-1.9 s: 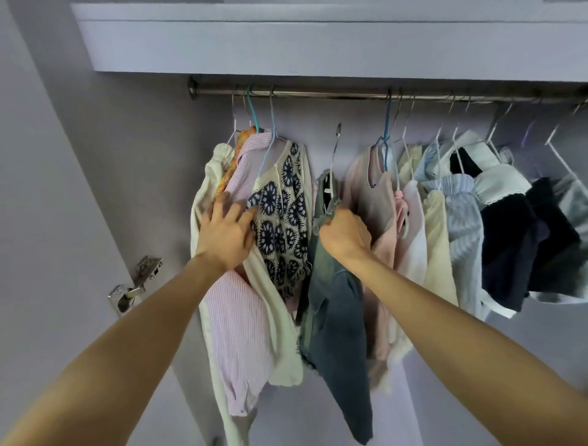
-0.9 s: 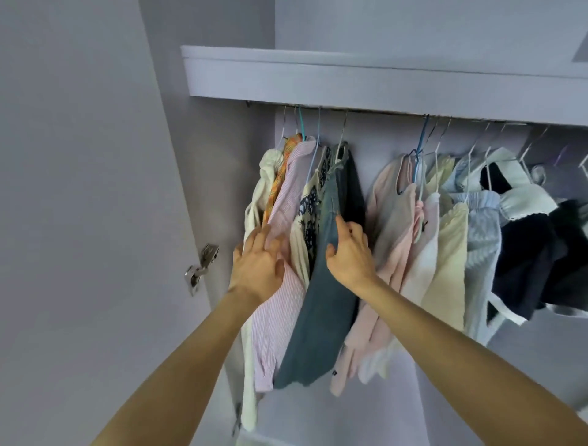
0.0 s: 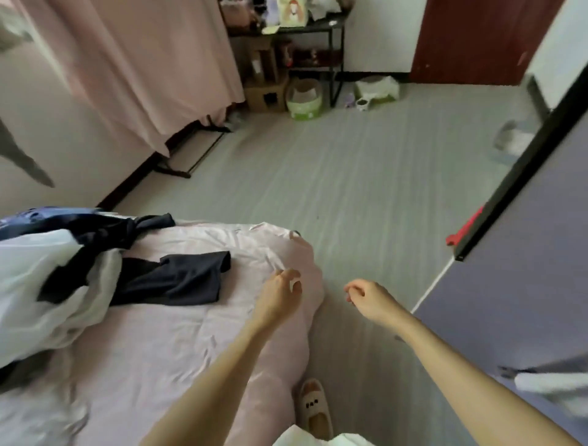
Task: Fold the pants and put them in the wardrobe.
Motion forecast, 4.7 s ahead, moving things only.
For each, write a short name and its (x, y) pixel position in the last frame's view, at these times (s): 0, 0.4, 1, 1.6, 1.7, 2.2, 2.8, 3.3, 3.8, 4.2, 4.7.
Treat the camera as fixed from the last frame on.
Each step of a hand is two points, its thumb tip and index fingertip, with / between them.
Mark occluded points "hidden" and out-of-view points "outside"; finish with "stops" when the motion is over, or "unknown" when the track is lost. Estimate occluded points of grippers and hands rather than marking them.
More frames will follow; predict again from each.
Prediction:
white garment with elastic waistband: (32, 276) (32, 276) (32, 276) (32, 276) outside (6, 288) (90, 293) (109, 302) (106, 295) (89, 290) (49, 269)
left hand: (295, 283)/(299, 274) (129, 320)/(134, 309) outside/(4, 272) (3, 288)/outside (5, 291)/outside (48, 299)/(13, 276) (134, 313)/(133, 309) (60, 325)/(38, 344) (63, 305)/(56, 302) (59, 299)/(61, 286) outside
right hand: (350, 288)/(341, 291) (202, 297)/(196, 304) (73, 244)/(68, 250) (53, 259)/(38, 231) (52, 258)/(38, 236) (67, 264)/(62, 273) (174, 283)/(171, 282) (88, 283)/(82, 287) (29, 279)/(40, 268) (50, 273)/(54, 271) outside

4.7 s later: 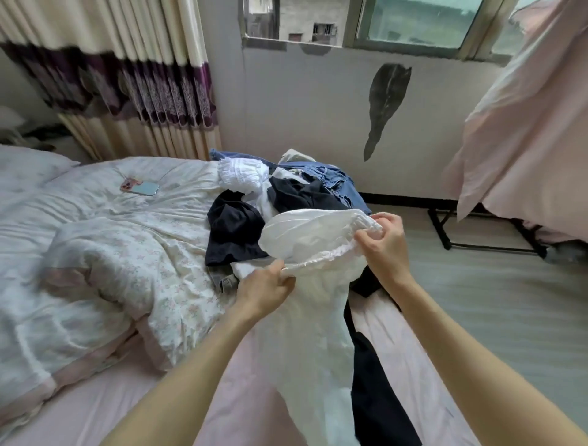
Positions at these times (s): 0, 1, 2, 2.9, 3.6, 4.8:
white garment with elastic waistband: (312, 308) (392, 324) (374, 268) (232, 428) (256, 396) (250, 420)
left hand: (290, 273)/(280, 276) (377, 195)/(396, 185) (393, 131)/(364, 107) outside outside/(219, 430) (210, 399)/(196, 400)
right hand: (357, 230)/(358, 231) (447, 208)/(425, 199) (444, 128)/(449, 113) outside outside (283, 436)/(295, 442)

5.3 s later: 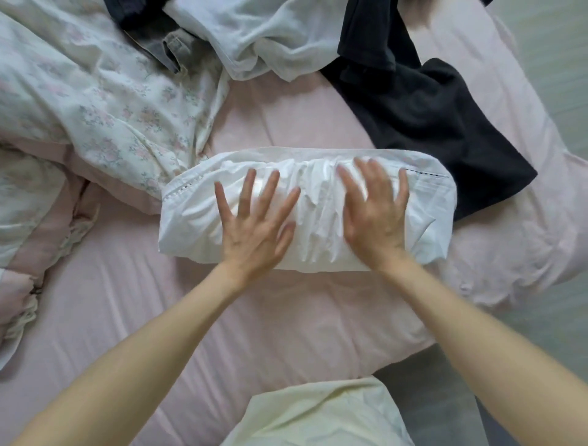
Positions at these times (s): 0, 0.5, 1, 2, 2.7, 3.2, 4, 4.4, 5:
white garment with elastic waistband: (311, 210) (311, 208) (314, 209) (228, 206) (232, 212) (246, 233) hidden hidden hidden
left hand: (290, 218)/(293, 185) (256, 214)/(243, 184) (336, 228)/(330, 190) (103, 192)/(100, 177) (226, 228)/(191, 197) (243, 269)/(170, 175) unknown
right hand: (354, 195)/(346, 165) (360, 214)/(363, 186) (414, 229)/(449, 225) (190, 269)/(177, 242) (248, 232)/(279, 210) (277, 260)/(298, 214) unknown

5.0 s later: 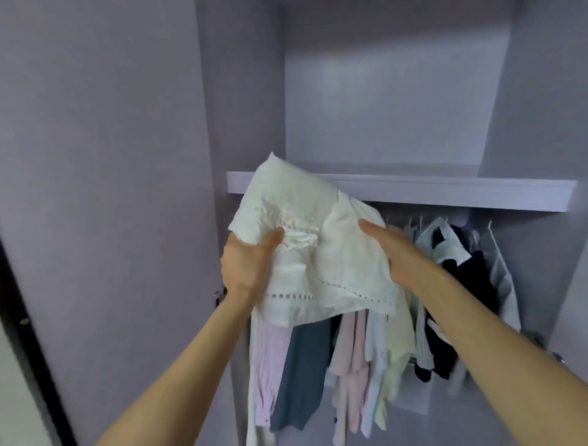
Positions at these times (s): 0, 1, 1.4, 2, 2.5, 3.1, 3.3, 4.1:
white garment with elastic waistband: (311, 248) (451, 144) (448, 153) (459, 145) (475, 138) hidden hidden hidden
left hand: (281, 228)/(262, 225) (449, 136)/(416, 115) (441, 157)/(443, 138) (449, 147)/(450, 136) (367, 149)/(363, 141) outside unknown
right hand: (353, 223)/(352, 228) (465, 136)/(476, 116) (459, 161)/(463, 146) (470, 148)/(473, 141) (411, 147)/(399, 141) outside unknown

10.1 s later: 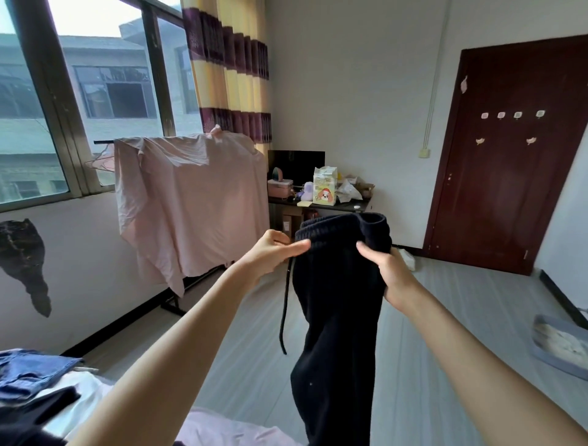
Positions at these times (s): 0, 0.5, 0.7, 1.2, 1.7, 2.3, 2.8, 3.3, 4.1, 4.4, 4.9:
black drawstring sweatpants: (338, 326) (350, 225) (338, 190) (190, 320) outside outside outside outside outside outside outside
left hand: (307, 240)/(294, 245) (339, 157)/(327, 145) (326, 108)/(312, 97) (155, 274)/(145, 250) outside outside outside outside outside outside outside
right hand: (351, 246)/(346, 243) (371, 151)/(370, 149) (363, 110)/(361, 96) (204, 291)/(190, 257) outside outside outside outside outside outside outside

